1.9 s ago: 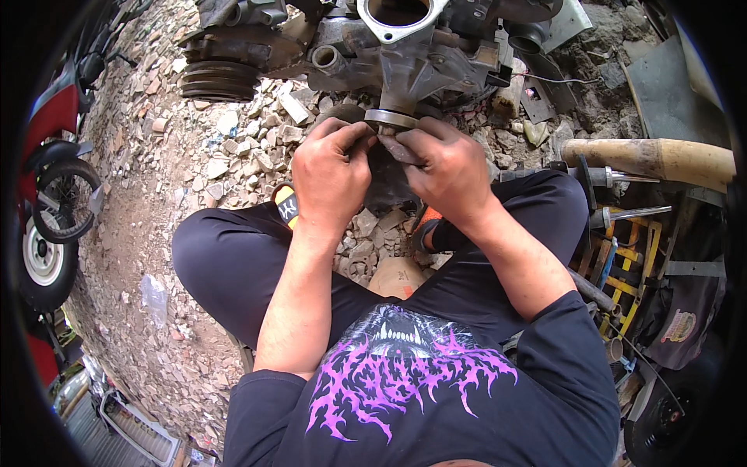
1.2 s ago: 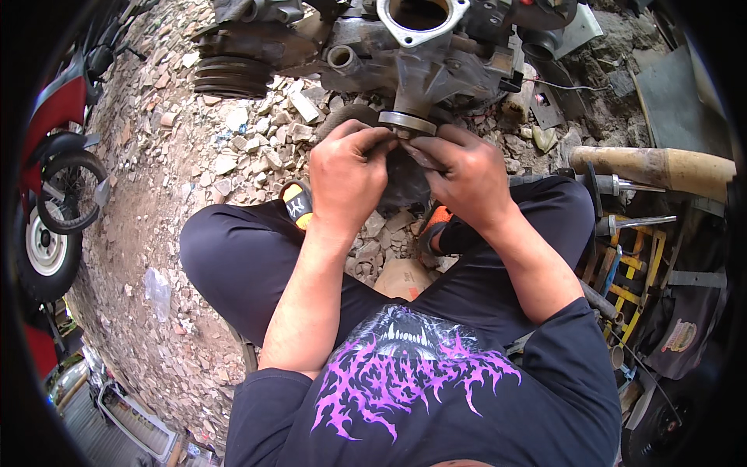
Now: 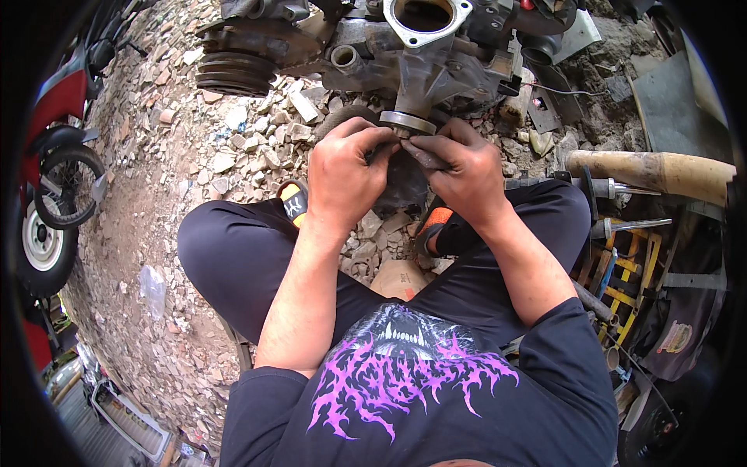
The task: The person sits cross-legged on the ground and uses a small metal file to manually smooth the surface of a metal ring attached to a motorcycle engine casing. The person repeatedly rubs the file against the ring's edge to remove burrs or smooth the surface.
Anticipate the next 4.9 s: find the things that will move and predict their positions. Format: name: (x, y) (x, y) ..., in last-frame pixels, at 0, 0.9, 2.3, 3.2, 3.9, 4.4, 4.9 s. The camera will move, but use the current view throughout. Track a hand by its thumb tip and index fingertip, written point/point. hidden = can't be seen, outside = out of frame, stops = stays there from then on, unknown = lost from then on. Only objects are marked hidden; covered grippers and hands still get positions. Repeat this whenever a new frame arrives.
left hand: (390, 147)/(390, 134) (381, 140)/(382, 133) (388, 136)/(393, 144) (387, 145)/(387, 148) (390, 138)/(410, 142) stops

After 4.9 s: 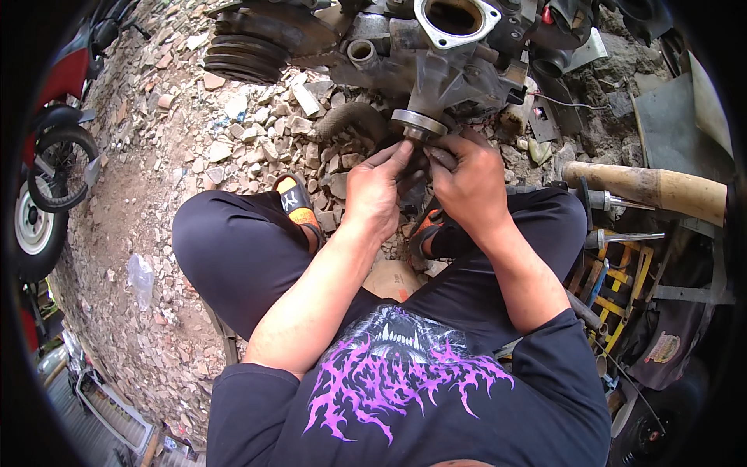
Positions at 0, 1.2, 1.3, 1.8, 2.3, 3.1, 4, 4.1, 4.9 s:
left hand: (407, 143)/(416, 142) (397, 142)/(415, 145) (397, 143)/(416, 144) (402, 144)/(413, 140) (404, 145)/(413, 142) (421, 160)/(420, 154) (398, 142)/(421, 151) stops

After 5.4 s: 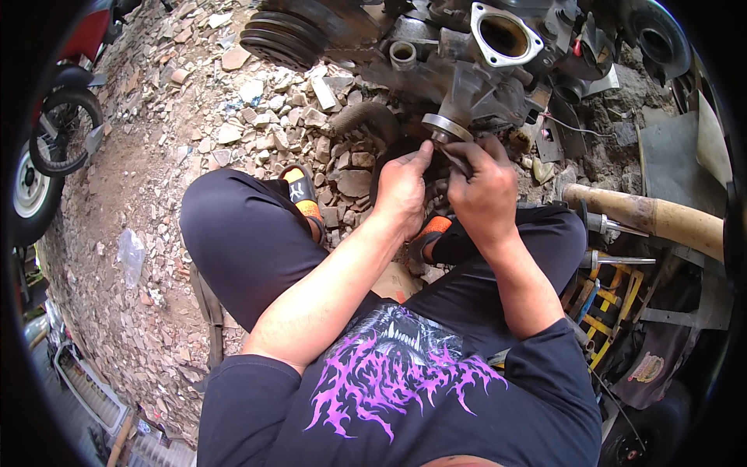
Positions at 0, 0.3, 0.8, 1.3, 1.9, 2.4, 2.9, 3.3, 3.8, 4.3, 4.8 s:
dark brown sandpaper sheet: (441, 173) (443, 173) (439, 173) (441, 172) (438, 179) (428, 172) (430, 194) (427, 192) (429, 189) (440, 183) (440, 194)
left hand: (424, 142)/(447, 150) (424, 142)/(447, 150) (422, 144)/(437, 151) (422, 142)/(437, 150) (415, 143)/(432, 150) (412, 143)/(430, 147) (429, 171)/(425, 162) (420, 167)/(422, 158) (422, 163)/(419, 155) (439, 166)/(430, 166) (429, 176)/(430, 179)
right hand: (456, 163)/(450, 146) (458, 160)/(452, 145) (454, 164)/(452, 152) (453, 160)/(451, 149) (451, 166)/(450, 154) (448, 164)/(448, 155) (445, 181)/(443, 167) (442, 183)/(440, 171) (450, 172)/(446, 165) (456, 163)/(448, 160) (465, 174)/(462, 146)

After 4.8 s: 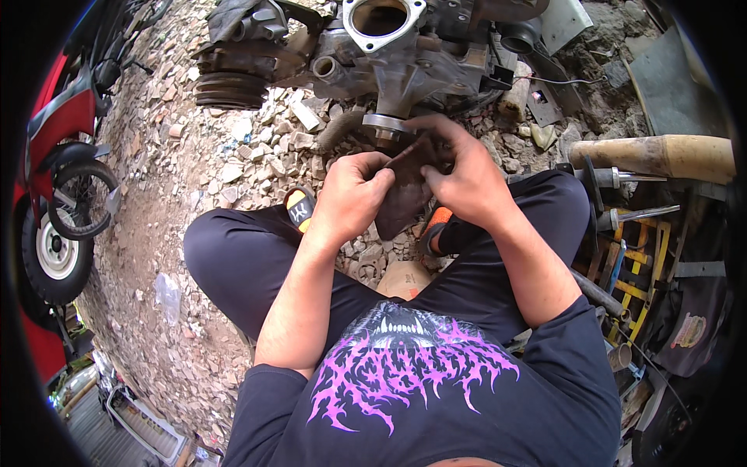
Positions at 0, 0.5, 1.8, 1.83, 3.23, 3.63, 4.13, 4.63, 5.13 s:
dark brown sandpaper sheet: (405, 186) (391, 191) (378, 183) (381, 186) (381, 180) (373, 185) stops
left hand: (390, 171)/(396, 174) (382, 166)/(379, 174) (361, 136)/(371, 141) (363, 137)/(372, 143) (360, 144)/(364, 156) (367, 145)/(370, 155) (366, 140)/(375, 148) stops
right hand: (422, 160)/(413, 134) (400, 162)/(400, 164) (402, 143)/(389, 145) (404, 142)/(391, 144) (398, 152)/(396, 159) (394, 153)/(388, 158) (393, 144)/(381, 151) stops

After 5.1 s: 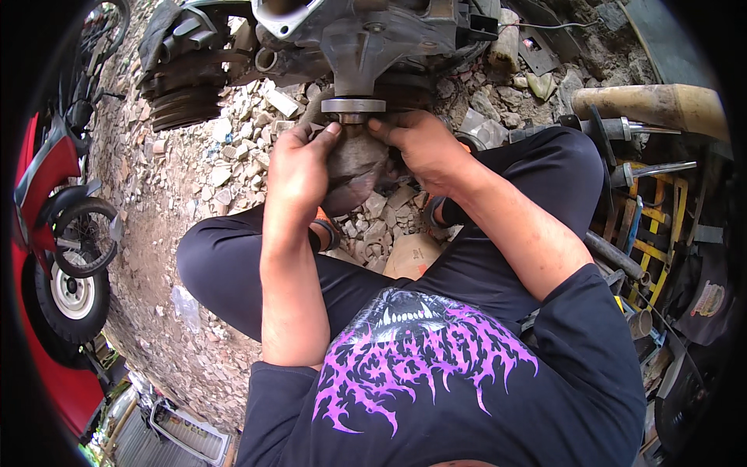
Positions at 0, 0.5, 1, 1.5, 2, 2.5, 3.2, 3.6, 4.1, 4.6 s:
dark brown sandpaper sheet: (356, 166) (356, 172) (359, 160) (355, 162) (362, 163) (346, 160) (347, 160) (348, 156) (368, 155) (375, 154)
left hand: (339, 125)/(345, 128) (330, 136)/(326, 150) (330, 121)/(341, 126) (326, 118)/(345, 123) (329, 112)/(346, 123) (317, 111)/(323, 128) (322, 121)/(320, 133) (319, 118)/(320, 128) (338, 113)/(354, 119) (352, 111)/(374, 116)
right hand: (370, 120)/(362, 132) (368, 138)/(368, 143) (372, 127)/(380, 132) (372, 117)/(370, 135) (380, 116)/(383, 129) (371, 122)/(364, 131) (374, 121)/(363, 126) (377, 121)/(375, 124) (382, 119)/(384, 136) (376, 117)/(378, 139)

